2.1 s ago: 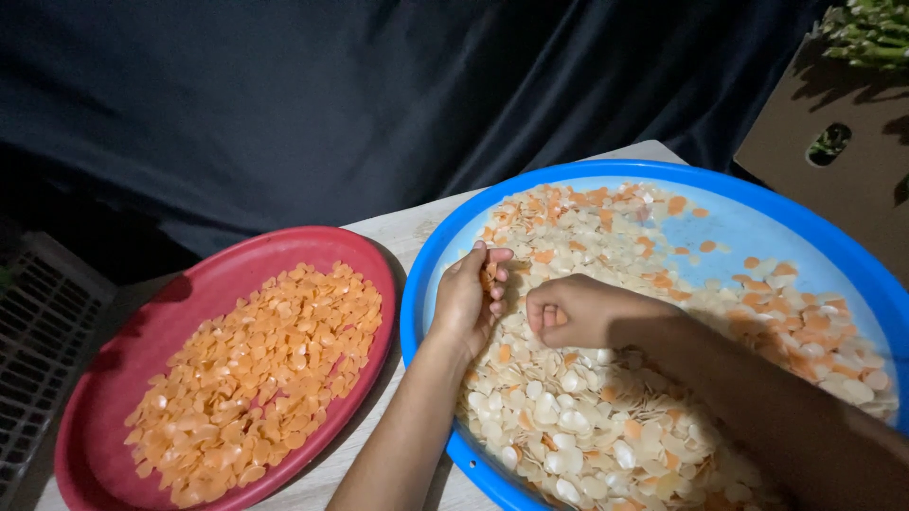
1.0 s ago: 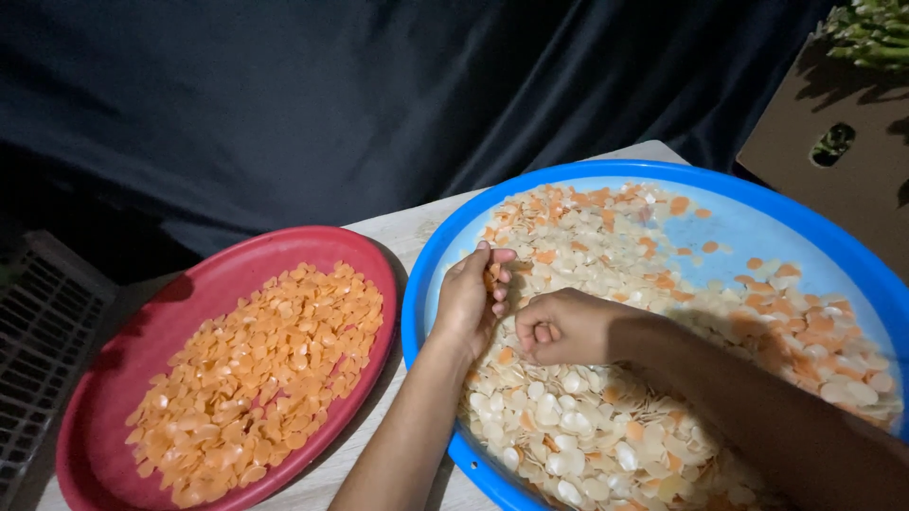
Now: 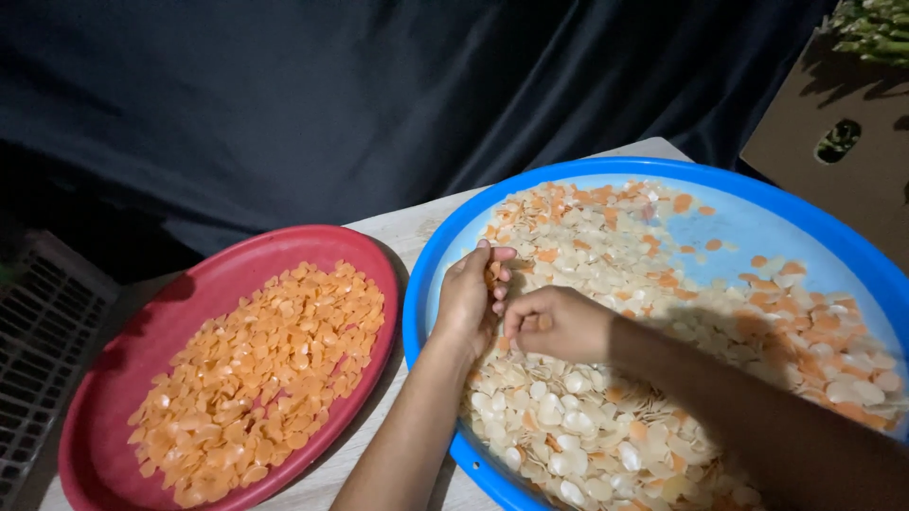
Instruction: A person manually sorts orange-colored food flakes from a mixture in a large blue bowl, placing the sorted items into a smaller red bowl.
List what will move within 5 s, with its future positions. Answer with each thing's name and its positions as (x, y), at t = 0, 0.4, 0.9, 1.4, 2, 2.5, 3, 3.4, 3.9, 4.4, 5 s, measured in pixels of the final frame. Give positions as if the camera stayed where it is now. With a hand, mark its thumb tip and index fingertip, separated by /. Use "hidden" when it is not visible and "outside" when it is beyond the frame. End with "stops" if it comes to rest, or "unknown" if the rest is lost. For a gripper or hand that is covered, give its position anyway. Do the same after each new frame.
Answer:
handful of orange flakes: (493, 274) (492, 275) (493, 277) (495, 276) (494, 275) (496, 274) (497, 275) (497, 276) (524, 301) (494, 295) (486, 280)
small bunch of orange flakes: (541, 322) (549, 304) hidden hidden hidden hidden hidden hidden hidden hidden hidden
left hand: (485, 241)/(514, 253) (486, 243)/(514, 253) (485, 243)/(515, 255) (488, 244)/(516, 255) (488, 244)/(515, 255) (490, 244)/(517, 256) (492, 245)/(520, 255) (493, 244)/(519, 256) (519, 254)/(566, 291) (500, 250)/(514, 268) (475, 240)/(495, 262)
right hand: (516, 348)/(510, 348) (537, 282)/(532, 293) (575, 329)/(562, 336) (620, 278)/(627, 295) (631, 304)/(627, 305) (607, 288)/(619, 300) (599, 298)/(616, 301) (599, 301)/(607, 301) (550, 267)/(542, 273) (588, 231)/(575, 208) (566, 351)/(536, 327)

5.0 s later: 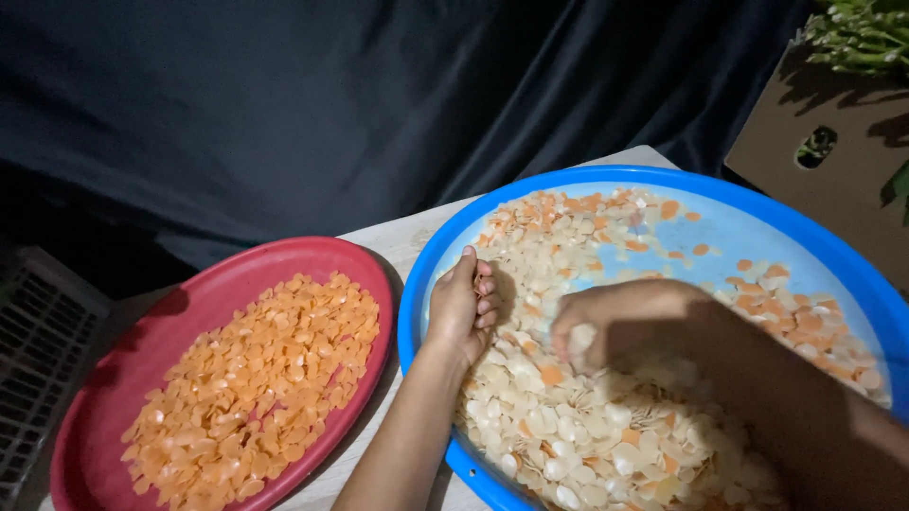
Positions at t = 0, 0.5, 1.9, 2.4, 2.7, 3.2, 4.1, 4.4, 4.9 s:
left hand: (468, 248)/(487, 270) (468, 245)/(488, 266) (474, 245)/(495, 268) (475, 246)/(496, 268) (476, 247)/(495, 270) (526, 265)/(524, 299) (485, 249)/(504, 274) stops
right hand: (559, 356)/(529, 333) (556, 271)/(546, 270) (556, 292)/(544, 291) (572, 278)/(552, 282) (566, 286)/(563, 284) (565, 251)/(557, 263) (535, 305)/(536, 298) (537, 296)/(539, 290) (532, 310)/(519, 312)

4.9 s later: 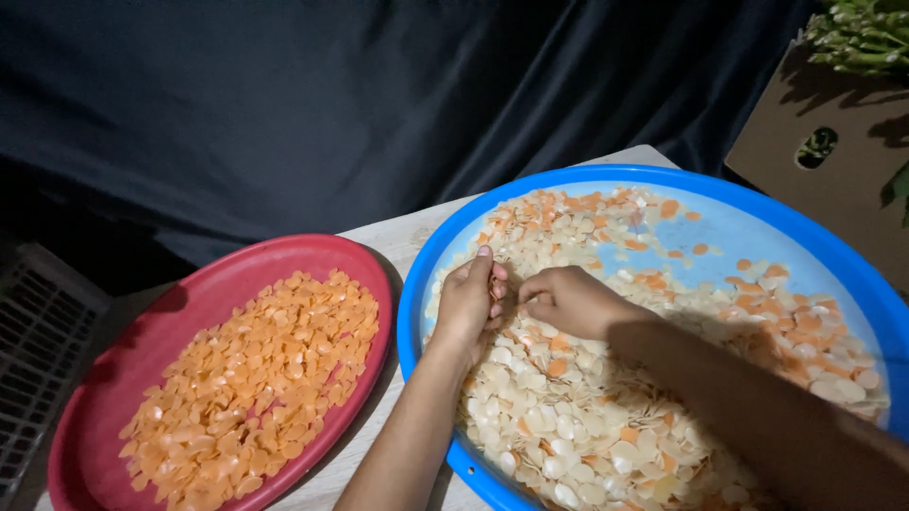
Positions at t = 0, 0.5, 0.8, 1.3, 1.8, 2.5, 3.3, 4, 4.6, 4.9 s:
small bunch of orange flakes: hidden hidden hidden (584, 268) hidden hidden (568, 300) hidden hidden (573, 275)
left hand: (486, 248)/(507, 272) (488, 248)/(510, 276) (489, 248)/(511, 275) (492, 248)/(512, 275) (492, 250)/(512, 276) (494, 250)/(514, 277) (498, 249)/(516, 276) (497, 252)/(516, 279) (498, 253)/(516, 280) (503, 256)/(520, 283)
right hand: (532, 309)/(519, 310) (546, 312)/(538, 309) (560, 279)/(549, 285) (567, 224)/(559, 258) (556, 317)/(554, 317) (545, 331)/(533, 329) (537, 277)/(544, 294) (531, 354)/(524, 338) (543, 294)/(554, 308) (561, 255)/(557, 261)

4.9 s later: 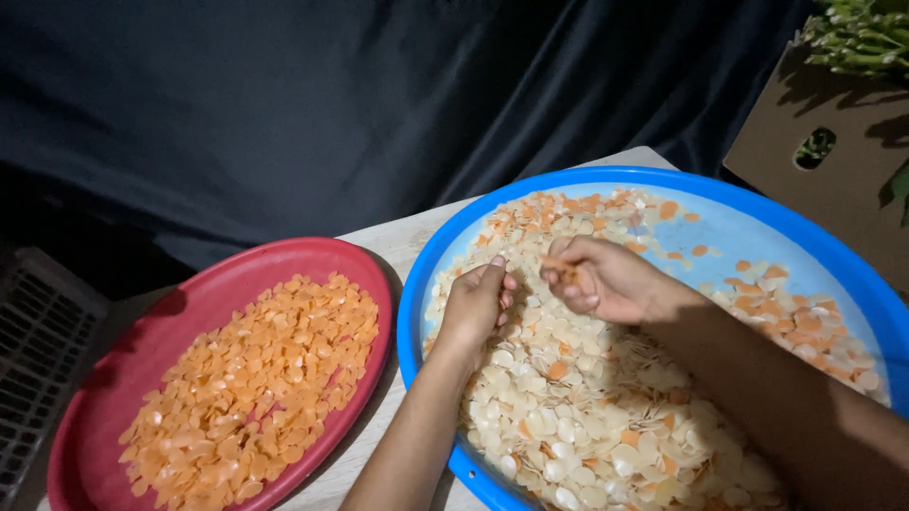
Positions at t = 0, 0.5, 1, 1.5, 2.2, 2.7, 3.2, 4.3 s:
right hand: (559, 256)/(555, 263) (543, 269)/(547, 260) (540, 342)/(536, 340) (549, 262)/(535, 263) (568, 275)/(550, 273) (547, 266)/(539, 267) (524, 337)/(513, 326) (568, 295)/(558, 300)

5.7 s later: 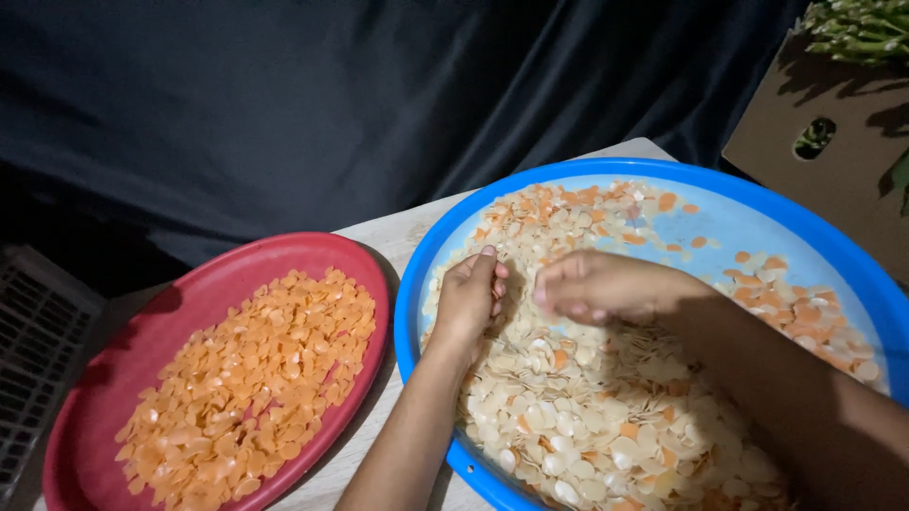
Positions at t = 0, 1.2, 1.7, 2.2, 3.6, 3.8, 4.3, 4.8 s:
handful of orange flakes: (494, 284) (496, 288) (497, 288) (497, 287) (514, 304) (464, 280) hidden hidden
left hand: (490, 249)/(508, 273) (496, 251)/(511, 277) (497, 252)/(514, 278) (495, 251)/(511, 275) (520, 259)/(535, 282) (466, 253)/(471, 260) (190, 276)/(241, 285) (200, 249)/(180, 258)
right hand: (536, 291)/(535, 316) (547, 273)/(536, 282) (530, 271)/(541, 286) (549, 331)/(540, 324) (564, 221)/(545, 221) (570, 216)/(551, 219) (573, 215)/(553, 227) (644, 182)/(633, 177)

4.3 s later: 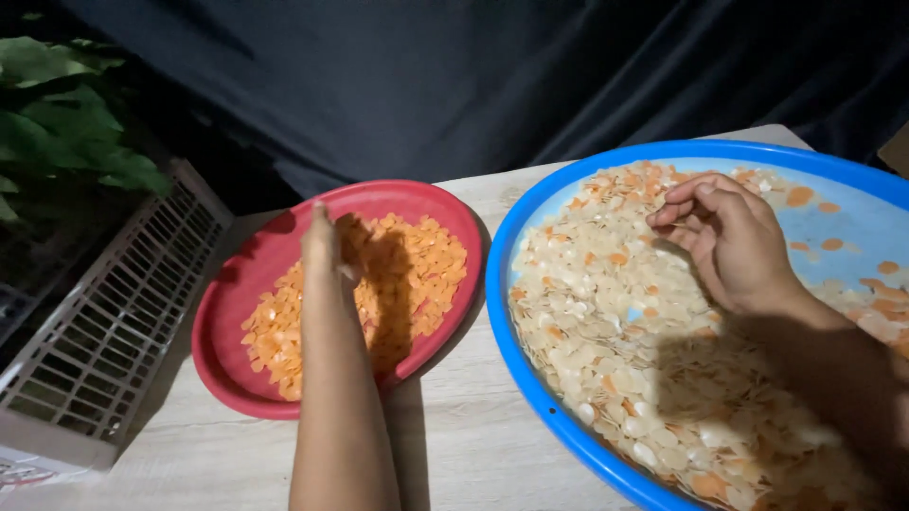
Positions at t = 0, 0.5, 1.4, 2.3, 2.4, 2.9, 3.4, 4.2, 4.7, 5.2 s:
handful of mostly white flakes: hidden hidden (665, 249) (635, 254) (633, 255) (637, 267) (628, 258) (630, 267) (626, 263) (618, 269)
left hand: (313, 202)/(353, 217) (328, 177)/(307, 185) (676, 276)/(678, 228) (635, 263)/(663, 240) (631, 247)/(661, 239) (642, 245)/(658, 247) (615, 208)/(655, 234) (607, 192)/(665, 236) (600, 193)/(656, 238) (601, 185)/(651, 237)
right hand: (701, 189)/(675, 199) (787, 165)/(775, 159) (665, 247)/(694, 215) (703, 235)/(688, 240) (707, 241)/(689, 250) (684, 249)/(662, 257) (651, 255)/(642, 240) (640, 251)/(629, 240) (656, 229)/(651, 222) (620, 265)/(617, 261)

